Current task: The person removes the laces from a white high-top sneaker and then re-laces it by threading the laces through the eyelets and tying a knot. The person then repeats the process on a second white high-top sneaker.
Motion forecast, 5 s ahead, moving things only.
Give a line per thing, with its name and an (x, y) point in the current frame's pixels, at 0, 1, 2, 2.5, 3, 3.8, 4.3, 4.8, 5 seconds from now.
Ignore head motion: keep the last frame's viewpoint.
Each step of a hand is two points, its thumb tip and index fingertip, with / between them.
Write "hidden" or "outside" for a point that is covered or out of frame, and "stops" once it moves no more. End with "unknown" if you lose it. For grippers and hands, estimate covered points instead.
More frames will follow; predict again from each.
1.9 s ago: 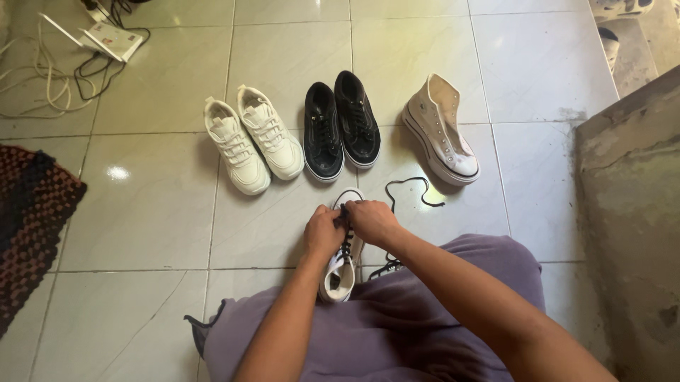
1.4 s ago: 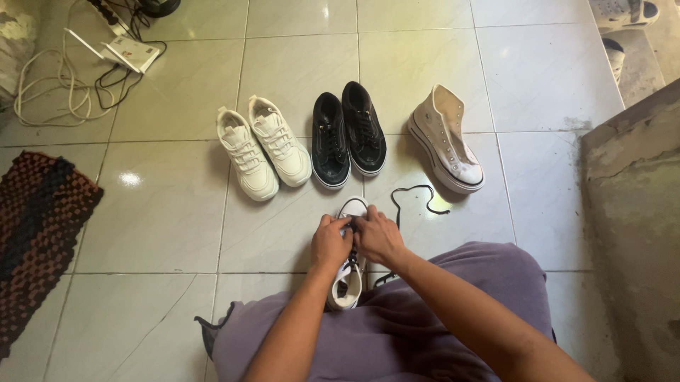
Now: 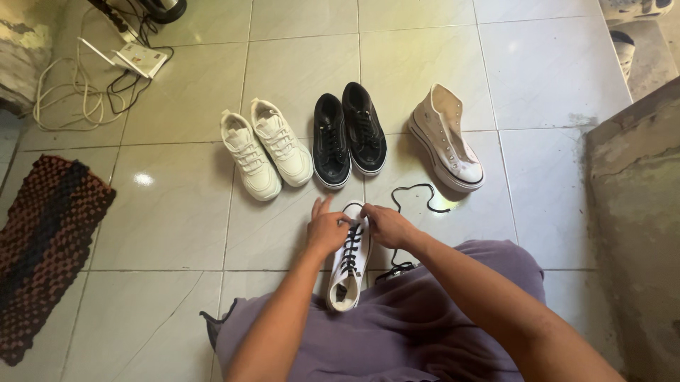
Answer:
white high-top sneaker with black laces: (348, 258) (356, 264) (392, 115) (399, 113) (403, 115) (401, 127) stops
white high-top sneaker: (445, 142) (445, 142) (445, 142) (445, 142) (445, 142) (448, 138) (436, 169) (341, 226) (340, 238)
left hand: (344, 224)/(348, 221) (330, 255)/(332, 259) (329, 229)/(326, 222) (338, 233)/(337, 225) (344, 234)/(342, 223) (351, 229)/(350, 219) (358, 220)/(355, 207) (321, 215)/(330, 221) (319, 208)/(311, 199)
right hand: (373, 226)/(363, 216) (379, 246)/(374, 236) (406, 148)/(414, 152) (399, 143)/(407, 145) (402, 143)/(407, 147) (447, 140)/(455, 143) (433, 166)/(441, 174) (332, 244)/(331, 233) (356, 231)/(355, 229)

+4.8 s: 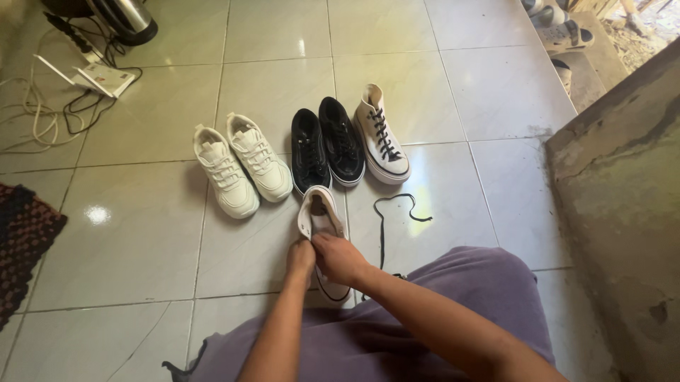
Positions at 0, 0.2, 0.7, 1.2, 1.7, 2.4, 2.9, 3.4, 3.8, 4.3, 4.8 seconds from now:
white high-top sneaker: (325, 240) (327, 250) (323, 245) (319, 258) (319, 258) (326, 255) (340, 257) (331, 261) stops
black shoelace: (381, 228) (381, 228) (374, 227) (343, 248) (294, 239) (372, 224) (425, 248) (430, 247) (429, 251) (440, 240) (453, 246)
left hand: (304, 232)/(313, 238) (303, 220)/(294, 213) (298, 230)/(299, 235) (300, 229)/(283, 217) (336, 219)/(335, 214) (303, 231)/(302, 230) (326, 268)/(327, 270) (338, 263)/(342, 257) (367, 252)/(357, 240) (363, 231)/(361, 244) (364, 230)/(357, 241)
right hand: (317, 258)/(316, 247) (342, 243)/(340, 241) (413, 218)/(417, 216) (366, 214)/(356, 206) (336, 226)/(337, 226) (393, 212)/(391, 215) (399, 230)/(392, 230) (394, 222)/(387, 223) (380, 244)/(377, 246) (372, 244)/(368, 235) (371, 243)/(370, 238)

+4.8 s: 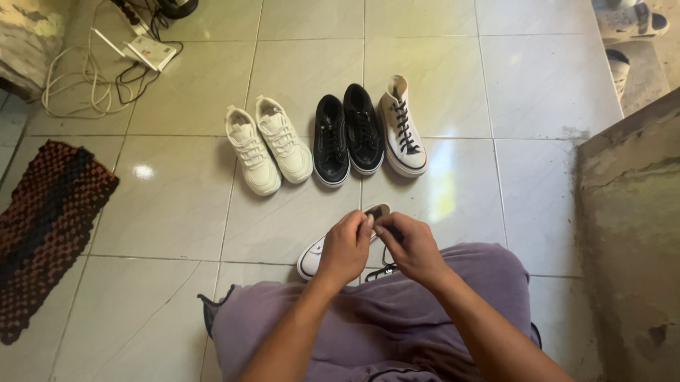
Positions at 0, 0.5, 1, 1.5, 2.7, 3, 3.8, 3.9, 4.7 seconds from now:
white high-top sneaker: (327, 249) (327, 249) (327, 249) (327, 249) (349, 232) stops
black shoelace: (384, 261) (383, 261) (385, 264) (383, 262) (380, 262) (377, 261) (419, 228) (420, 228) (380, 258)
left hand: (371, 216)/(365, 225) (371, 222)/(364, 229) (378, 228)/(371, 232) (383, 221)/(377, 224) (365, 227)/(368, 220) (366, 229)/(368, 218) (365, 228)/(372, 228) (365, 228)/(373, 226) (374, 227)/(371, 217)
right hand: (378, 228)/(378, 223) (377, 236)/(376, 226) (379, 232)/(376, 238) (389, 223)/(388, 232) (375, 226)/(376, 226) stops

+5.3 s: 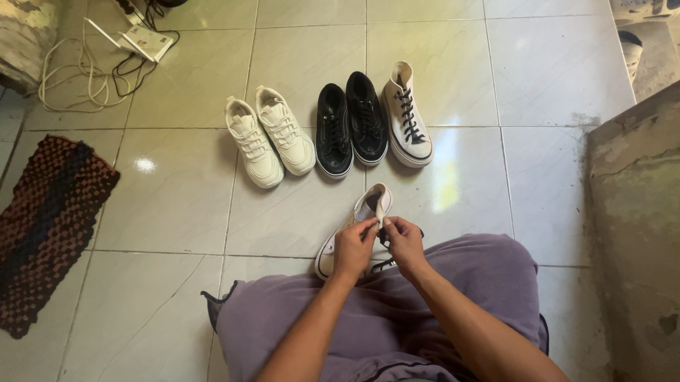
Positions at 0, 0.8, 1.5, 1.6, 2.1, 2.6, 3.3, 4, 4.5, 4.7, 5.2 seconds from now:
black shoelace: (385, 260) (383, 265) (384, 267) (385, 268) (384, 268) (384, 269) (383, 268) (382, 268) (389, 254) (388, 251) (347, 213)
left hand: (376, 228)/(374, 218) (363, 219)/(363, 218) (363, 221)/(363, 217) (363, 219)/(362, 217) (362, 217)/(359, 214) (357, 215)/(347, 203) (362, 219)/(361, 208) (362, 221)/(362, 208) (375, 223)/(372, 222) (367, 215)/(367, 216) (193, 154)/(200, 158)
right hand: (386, 220)/(379, 226) (383, 219)/(380, 225) (373, 226)/(371, 221) (371, 223)/(371, 217) (369, 222)/(368, 217) (369, 217)/(369, 214) (368, 216)/(369, 213) (367, 217)/(366, 212) (373, 213)/(376, 210) (382, 208)/(378, 201) (387, 225)/(378, 219)

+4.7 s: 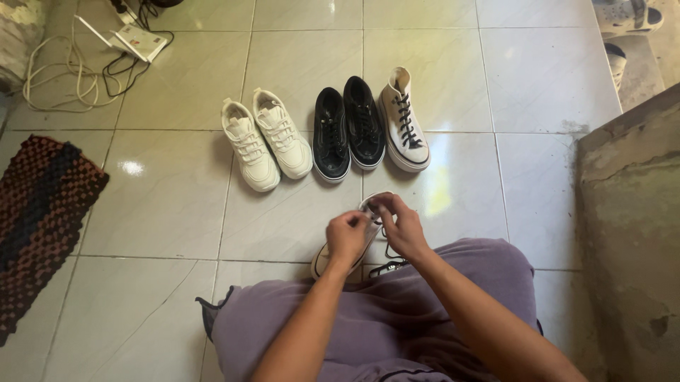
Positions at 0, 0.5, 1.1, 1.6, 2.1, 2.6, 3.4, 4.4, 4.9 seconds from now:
black shoelace: (387, 251) (346, 213) (386, 248) (383, 249) (379, 247) (374, 249) stops
left hand: (366, 215)/(365, 216) (191, 152)/(198, 156) (375, 198)/(375, 199) (372, 195)/(369, 204) (364, 216)/(355, 202) (353, 219)/(353, 211) (354, 220)/(355, 208) (358, 220)/(359, 209) (356, 213)/(350, 198)
right hand: (382, 207)/(378, 201) (386, 225)/(377, 219) (380, 206)/(377, 197) (377, 211)/(379, 203) (390, 211)/(392, 205) (368, 218)/(367, 215) stops

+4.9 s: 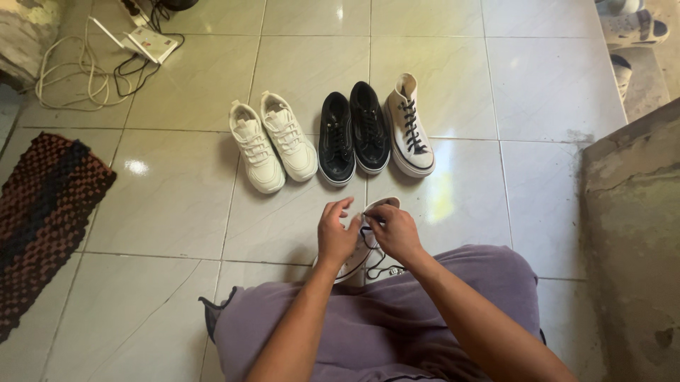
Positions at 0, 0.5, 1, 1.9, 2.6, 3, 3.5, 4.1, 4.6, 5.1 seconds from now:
black shoelace: (377, 251) (380, 252) (380, 252) (377, 252) (376, 267) (377, 267) (378, 258) stops
left hand: (360, 215)/(354, 199) (369, 213)/(369, 219) (366, 210)/(364, 215) (362, 222)/(363, 209) (364, 220)/(363, 211) (364, 222)/(364, 211) (362, 231)/(365, 214) (368, 214)/(365, 212) stops

